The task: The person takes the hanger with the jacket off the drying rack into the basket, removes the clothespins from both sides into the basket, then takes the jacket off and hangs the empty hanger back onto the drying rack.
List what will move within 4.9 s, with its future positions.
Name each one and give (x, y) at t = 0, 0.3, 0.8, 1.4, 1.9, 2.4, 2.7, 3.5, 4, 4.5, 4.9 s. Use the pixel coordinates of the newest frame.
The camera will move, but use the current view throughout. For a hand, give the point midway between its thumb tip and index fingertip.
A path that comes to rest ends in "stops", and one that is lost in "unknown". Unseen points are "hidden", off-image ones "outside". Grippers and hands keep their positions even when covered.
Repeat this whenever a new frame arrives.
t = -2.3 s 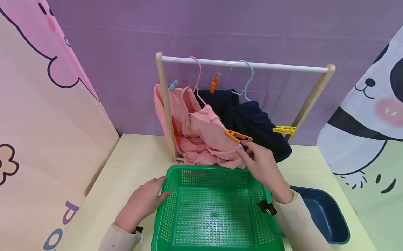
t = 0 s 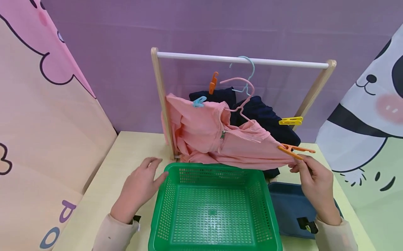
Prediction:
pink zip jacket: (222, 137) (223, 139) (224, 144) (216, 157) (212, 170) stops
pink wire hanger: (241, 113) (240, 116) (234, 128) (223, 152) (218, 172) (217, 175) (217, 173) (216, 172) (216, 170) stops
orange clothespin: (293, 151) (292, 153) (292, 156) (288, 165) (272, 185) (269, 188) (268, 188) (268, 189) (269, 189) (280, 186) (295, 185)
light blue clothespin: (200, 102) (199, 105) (192, 122) (184, 159) (181, 181) stops
left hand: (160, 164) (160, 118) (163, 120) (151, 165) (151, 189) stops
right hand: (286, 157) (288, 159) (288, 161) (286, 169) (270, 189) (266, 193) (266, 193) (270, 188) (268, 189) (280, 187) (292, 184)

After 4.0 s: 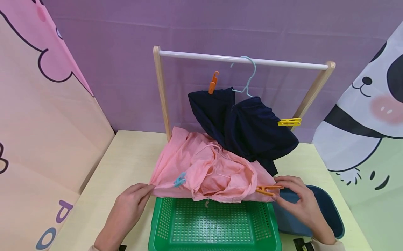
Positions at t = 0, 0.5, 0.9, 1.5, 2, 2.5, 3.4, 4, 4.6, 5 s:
pink zip jacket: (211, 171) (211, 171) (211, 171) (211, 171) (211, 171) (211, 171) (207, 169) (206, 158) stops
pink wire hanger: (215, 169) (215, 169) (215, 169) (216, 169) (215, 168) (215, 168) (214, 166) (217, 160) stops
orange clothespin: (268, 190) (278, 187) (294, 186) (291, 193) (284, 209) stops
right hand: (266, 189) (279, 187) (290, 185) (284, 194) (282, 194) (275, 188) (210, 180) (183, 177) (181, 178) (180, 179)

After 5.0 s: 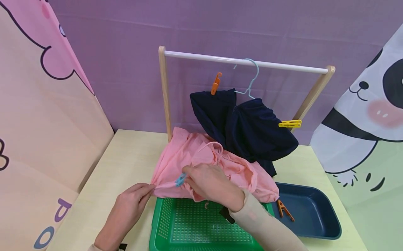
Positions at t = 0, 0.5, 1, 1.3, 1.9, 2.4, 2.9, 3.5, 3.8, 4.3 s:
pink zip jacket: (207, 158) (207, 157) (202, 165) (209, 170) stops
pink wire hanger: (217, 161) (218, 160) (219, 154) (215, 166) (215, 167) (216, 167) (216, 167) (215, 168) (216, 168) (216, 172)
light blue clothespin: (181, 180) (181, 176) (199, 181) (225, 180) (290, 192) (300, 201) (296, 207) hidden hidden hidden
right hand: (181, 179) (181, 176) (198, 181) (226, 181) (286, 189) (292, 199) (292, 200) (268, 191) (253, 191) (249, 190)

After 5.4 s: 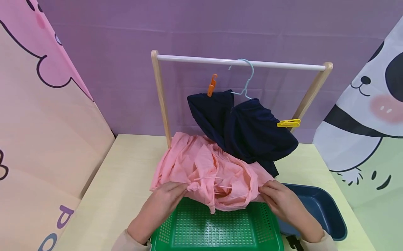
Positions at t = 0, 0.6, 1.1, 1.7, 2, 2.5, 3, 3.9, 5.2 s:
pink wire hanger: (214, 183) (211, 185) (202, 180) (198, 176) (196, 173) (198, 171) (197, 168) (193, 164) (201, 160)
left hand: (183, 189) (192, 187) (191, 188) (191, 184) (190, 179) (187, 176) (180, 174) (174, 170) (177, 167)
right hand: (251, 192) (247, 191) (245, 191) (228, 182) (230, 182) (245, 183) (255, 180) (260, 178) (252, 189)

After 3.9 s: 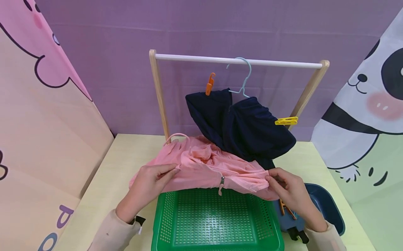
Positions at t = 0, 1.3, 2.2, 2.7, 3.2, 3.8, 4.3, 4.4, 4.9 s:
pink zip jacket: (205, 168) (210, 169) (206, 174) (199, 173) (201, 173) (204, 175) stops
pink wire hanger: (192, 162) (199, 159) (204, 168) (205, 166) (210, 163) (245, 165) (273, 154) (277, 151) (267, 136)
left hand: (173, 169) (176, 165) (185, 174) (188, 177) (190, 174) (184, 176) (178, 176) stops
right hand: (259, 176) (250, 187) (221, 173) (201, 170) (210, 168) (246, 160) (274, 149) (278, 147) (265, 131)

